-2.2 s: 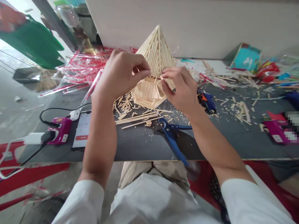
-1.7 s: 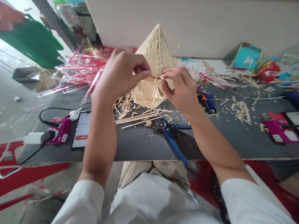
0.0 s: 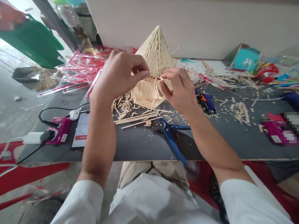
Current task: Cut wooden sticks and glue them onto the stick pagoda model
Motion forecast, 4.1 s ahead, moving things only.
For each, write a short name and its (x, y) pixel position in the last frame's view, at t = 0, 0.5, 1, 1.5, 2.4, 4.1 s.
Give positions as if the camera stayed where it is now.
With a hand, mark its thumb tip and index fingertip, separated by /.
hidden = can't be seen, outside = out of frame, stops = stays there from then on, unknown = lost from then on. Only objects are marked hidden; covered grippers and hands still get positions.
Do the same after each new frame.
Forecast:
left hand: (148, 74)/(148, 76) (149, 75)/(149, 76) (153, 77)/(151, 78) (153, 78)/(152, 79) (153, 78)/(151, 78) (137, 86)/(131, 89)
right hand: (162, 84)/(157, 77) (163, 84)/(156, 77) (163, 82)/(158, 80) (162, 81)/(157, 80) (161, 84)/(156, 77) (172, 87)/(174, 76)

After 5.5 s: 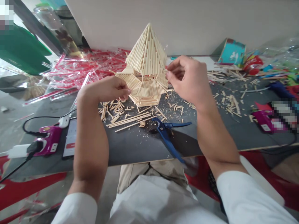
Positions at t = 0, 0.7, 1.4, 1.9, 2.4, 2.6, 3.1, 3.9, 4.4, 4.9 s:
wooden stick pagoda model: (146, 67) (146, 67) (147, 67) (146, 67) (146, 67) (146, 67) (147, 67) (145, 73) stops
left hand: (132, 95)/(127, 99) (130, 94)/(126, 98) (138, 87)/(137, 79) (138, 86)/(137, 80) (138, 87)/(137, 81) (138, 87)/(136, 81) (138, 87)/(136, 81) (128, 91)/(125, 100) (120, 83)/(128, 87) (132, 93)/(126, 98)
right hand: (165, 74)/(166, 71) (162, 76)/(164, 75) (163, 75)/(163, 74) (164, 75)/(163, 75) (163, 74)/(163, 74) (163, 75)/(163, 74) (170, 81)/(170, 66) (184, 54)/(175, 70) (179, 59)/(174, 72) (169, 69)/(167, 75)

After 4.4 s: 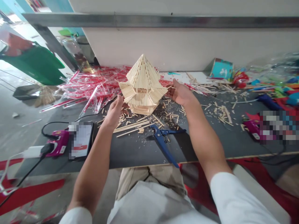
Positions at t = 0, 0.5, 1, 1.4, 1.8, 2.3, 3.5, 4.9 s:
blue cutting pliers: (162, 139) (162, 139) (162, 139) (162, 139) (162, 139) (162, 139) (163, 140) (164, 132)
blue hot glue gun: (192, 109) (192, 109) (192, 109) (192, 109) (192, 109) (189, 104) (189, 107) (189, 107)
left hand: (123, 96)/(130, 99) (133, 104)/(128, 107) (130, 103)/(127, 100) (122, 98)/(122, 98) (122, 98)/(122, 99) (107, 96)/(104, 95) (137, 126)/(136, 131) (155, 118)/(153, 127)
right hand: (172, 77)/(169, 87) (164, 84)/(163, 89) (157, 94)/(157, 92) (152, 101)/(153, 99) (155, 101)/(156, 103) (184, 107)/(195, 105) (164, 155)/(171, 128) (170, 138)/(165, 144)

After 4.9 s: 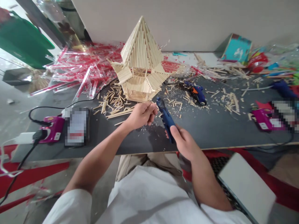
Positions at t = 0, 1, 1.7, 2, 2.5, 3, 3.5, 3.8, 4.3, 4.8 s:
blue cutting pliers: (167, 119) (161, 117) (160, 116) (159, 116) (159, 116) (159, 116) (158, 115) stops
short wooden stick: (155, 108) (154, 104) (153, 101) stops
left hand: (157, 103)/(155, 114) (155, 106)/(151, 115) (154, 105)/(150, 113) (153, 105)/(150, 113) (152, 106)/(150, 111) (152, 105)/(150, 110) (152, 105)/(150, 110) (151, 105)/(149, 111) (151, 105)/(150, 110) (151, 105)/(151, 109)
right hand: (173, 126)/(167, 133) (164, 128)/(161, 126) (163, 128)/(158, 125) (162, 128)/(158, 125) (163, 128)/(158, 125) (161, 128)/(158, 126) (161, 127)/(158, 125) (160, 125)/(158, 127) (161, 123)/(159, 130) (160, 123)/(160, 130)

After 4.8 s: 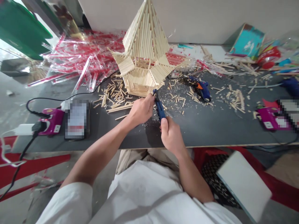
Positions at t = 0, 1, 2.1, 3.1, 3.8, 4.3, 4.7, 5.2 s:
blue cutting pliers: (160, 109) (172, 117) (169, 124) stops
short wooden stick: (154, 95) (162, 103) (156, 100) (151, 93) (155, 98) (155, 98) (156, 100) (157, 98)
left hand: (154, 100)/(153, 104) (157, 98)/(156, 108) (155, 101)/(151, 109) (151, 91)/(153, 95) (153, 100)/(155, 104) (151, 101)/(152, 107) (151, 103)/(152, 108) (154, 101)/(158, 100)
right hand: (163, 119)/(161, 126) (169, 123)/(182, 118) (157, 98)/(158, 100) (163, 93)/(164, 99) (157, 98)/(157, 99) (158, 98)/(156, 99) (158, 99)/(157, 101) (201, 86)/(212, 84)

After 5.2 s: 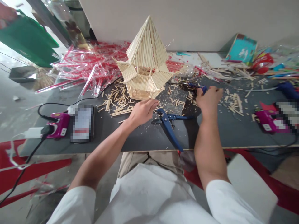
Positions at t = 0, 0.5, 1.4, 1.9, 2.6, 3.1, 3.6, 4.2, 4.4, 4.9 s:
blue hot glue gun: (198, 89) (196, 89) (211, 75) (195, 78) (190, 77) (189, 76) (189, 76) (190, 76) stops
short wooden stick: (158, 102) (149, 103) (143, 100) stops
left hand: (155, 105)/(159, 104) (147, 105)/(150, 104) (143, 102)/(145, 102) stops
right hand: (200, 90)/(210, 88) (192, 94)/(200, 93) (190, 81)/(201, 79) (181, 87)/(191, 82) (177, 85)/(184, 81) (176, 85)/(183, 81) (176, 86)/(183, 81) (176, 86)/(183, 82) (177, 86)/(183, 82) (178, 88)/(184, 84)

